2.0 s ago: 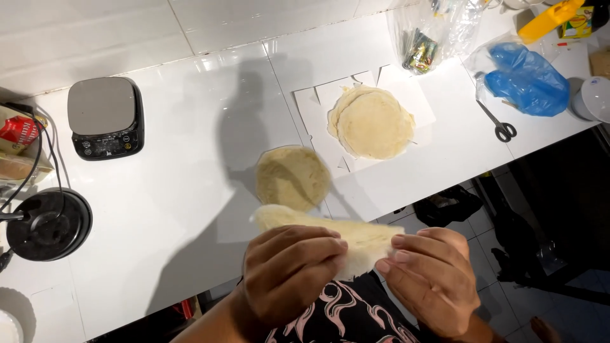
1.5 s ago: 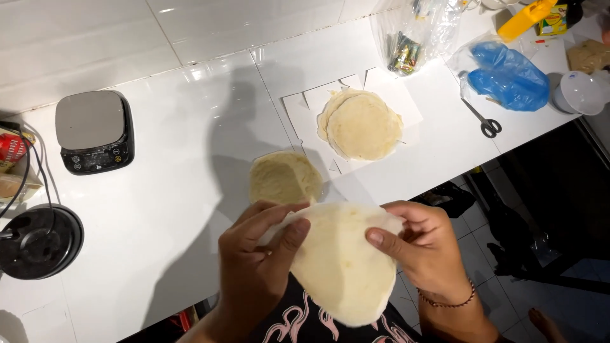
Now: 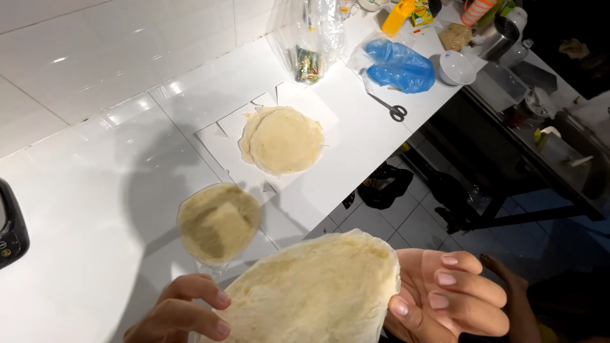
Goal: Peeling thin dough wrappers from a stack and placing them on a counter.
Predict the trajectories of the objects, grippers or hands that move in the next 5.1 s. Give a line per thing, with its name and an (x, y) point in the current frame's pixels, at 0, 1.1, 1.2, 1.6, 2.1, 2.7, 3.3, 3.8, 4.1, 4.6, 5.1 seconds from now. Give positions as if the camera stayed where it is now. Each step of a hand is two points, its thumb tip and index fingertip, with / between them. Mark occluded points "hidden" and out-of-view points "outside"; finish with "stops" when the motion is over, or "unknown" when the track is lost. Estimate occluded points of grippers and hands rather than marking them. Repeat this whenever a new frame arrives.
thin round dough wrapper: (310, 291) (312, 229) (310, 226) (235, 221) (251, 225) (254, 223) (272, 242) (258, 229) (276, 250) (276, 258) (273, 261)
left hand: outside (341, 288)/(312, 274) (298, 268)/(309, 270) (287, 248)/(281, 235) (288, 255)/(278, 246) (267, 249)/(271, 249) (282, 244)/(268, 235) (272, 239)/(271, 254) (265, 246)/(263, 252) (254, 242)/(256, 243) (256, 233)/(257, 250)
right hand: (413, 290)/(411, 316) (329, 238)/(347, 245) (325, 238)/(344, 244) (292, 255)/(292, 239) (294, 249)/(289, 251) (283, 252)/(279, 253) (284, 250)/(281, 255) (281, 245)/(276, 236) (280, 237)/(279, 238) (284, 236)/(285, 245) (289, 241)/(290, 252)

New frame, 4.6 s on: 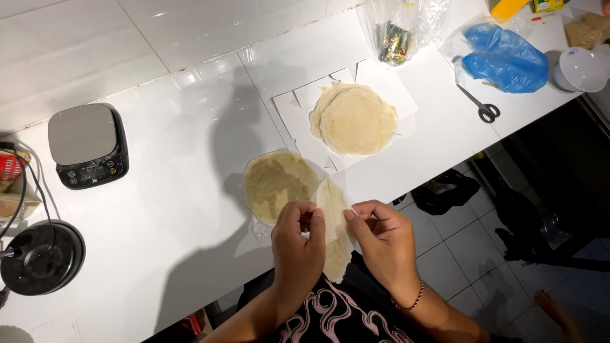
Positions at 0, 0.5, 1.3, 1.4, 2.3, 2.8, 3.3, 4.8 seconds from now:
thin round dough wrapper: (335, 232) (331, 234) (333, 225) (336, 224) (334, 218) (332, 220) (331, 210) (324, 210)
thin round dough wrapper: (328, 232) (323, 227) (326, 226) (326, 223) (322, 220) (324, 220) (313, 213) (305, 215)
left hand: (317, 211)/(318, 212) (319, 203)/(317, 220) (331, 207)/(322, 223) (326, 204)/(320, 218) (311, 210)/(301, 207) (316, 193)/(318, 203) (301, 194)/(305, 212) (290, 202)/(286, 220)
right hand: (347, 213)/(346, 222) (350, 219)/(349, 230) (337, 206)/(340, 221) (345, 200)/(349, 218) (338, 192)/(343, 202) (336, 197)/(334, 196) (342, 190)/(335, 192) (331, 182)/(335, 196)

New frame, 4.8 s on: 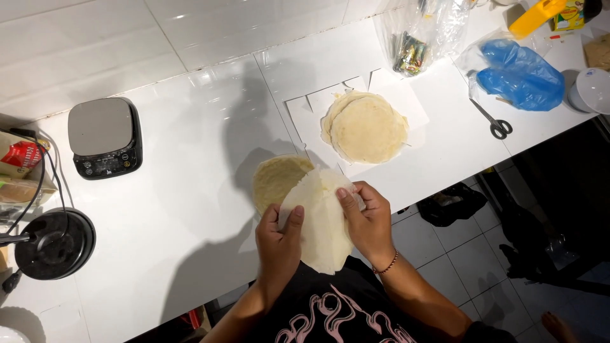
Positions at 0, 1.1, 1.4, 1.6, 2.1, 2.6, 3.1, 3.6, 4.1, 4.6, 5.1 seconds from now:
thin round dough wrapper: (332, 217) (318, 238) (325, 239) (328, 240) (332, 236) (334, 203) (343, 204) (363, 201) (395, 165) (439, 89) (408, 106)
thin round dough wrapper: (313, 221) (311, 250) (315, 245) (314, 240) (319, 239) (306, 209) (298, 215) (296, 212) (270, 195) (201, 231) (258, 163)
left hand: (299, 208)/(294, 225) (319, 212)/(304, 232) (311, 210)/(300, 236) (309, 216)/(295, 221) (310, 197)/(315, 215) (281, 205)/(295, 215) (260, 209)/(277, 218) (250, 204)/(263, 216) (217, 205)/(234, 213) (157, 227)/(172, 234) (249, 169)/(252, 167)
right hand: (341, 190)/(343, 205) (321, 207)/(326, 190) (342, 189)/(338, 196) (338, 193)/(335, 200) (317, 205)/(323, 194) (346, 181)/(347, 202) (375, 170)/(370, 190) (403, 163)/(394, 173) (438, 140)/(427, 157) (448, 75)/(445, 82) (343, 201)/(346, 191)

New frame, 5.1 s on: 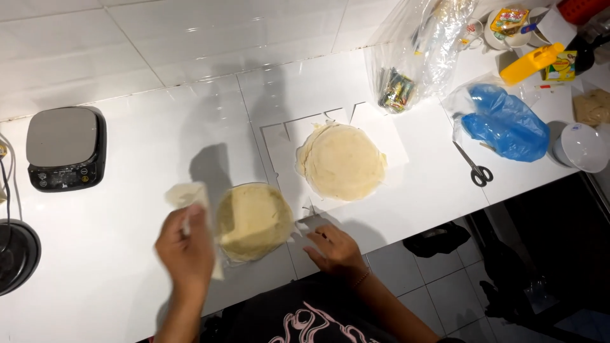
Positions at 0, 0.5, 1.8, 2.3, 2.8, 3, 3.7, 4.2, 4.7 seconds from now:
thin round dough wrapper: (195, 214) (353, 135) (319, 184) stops
small stack of dough wrappers: (254, 222) hidden (285, 253) (268, 290) (285, 314) (288, 326) (272, 280) (277, 292) (272, 267)
left hand: (197, 210)/(202, 207) (313, 128)/(317, 136) (217, 299)/(204, 237) (205, 319)/(224, 282) (239, 315)/(254, 282) (245, 307)/(248, 314) (266, 287)/(272, 273) (270, 294)/(273, 279) (268, 292)/(273, 289)
right hand: (303, 245)/(308, 234) (408, 260)/(411, 254) (293, 289)/(297, 238) (313, 291)/(325, 263) (332, 294)/(328, 300) (341, 292)/(331, 297) outside/(271, 298) (279, 318)/(281, 310) (263, 328)/(263, 309)

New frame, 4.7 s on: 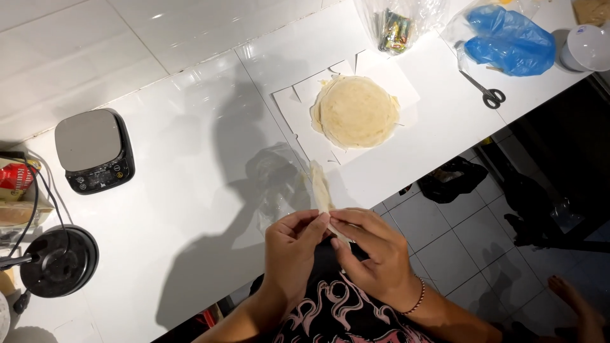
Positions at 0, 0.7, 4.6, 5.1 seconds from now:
small stack of dough wrappers: (322, 198) (339, 213) (404, 209) (382, 199)
left hand: (325, 216)/(328, 215) (333, 233)/(331, 229) unknown
right hand: (333, 237)/(329, 221) (357, 237)/(356, 238) (400, 224)/(406, 239) (392, 218)/(398, 220)

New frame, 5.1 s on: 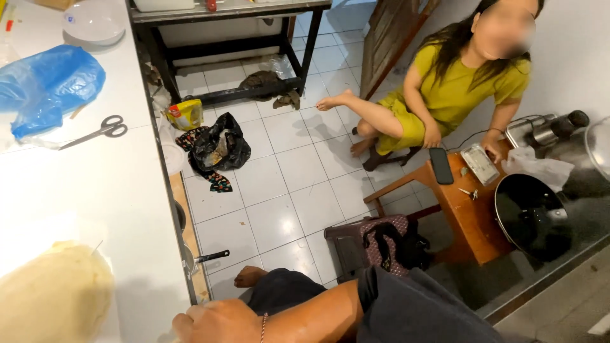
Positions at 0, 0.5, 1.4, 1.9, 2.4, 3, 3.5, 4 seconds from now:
right hand: (193, 342)/(199, 331) outside outside outside outside outside outside outside

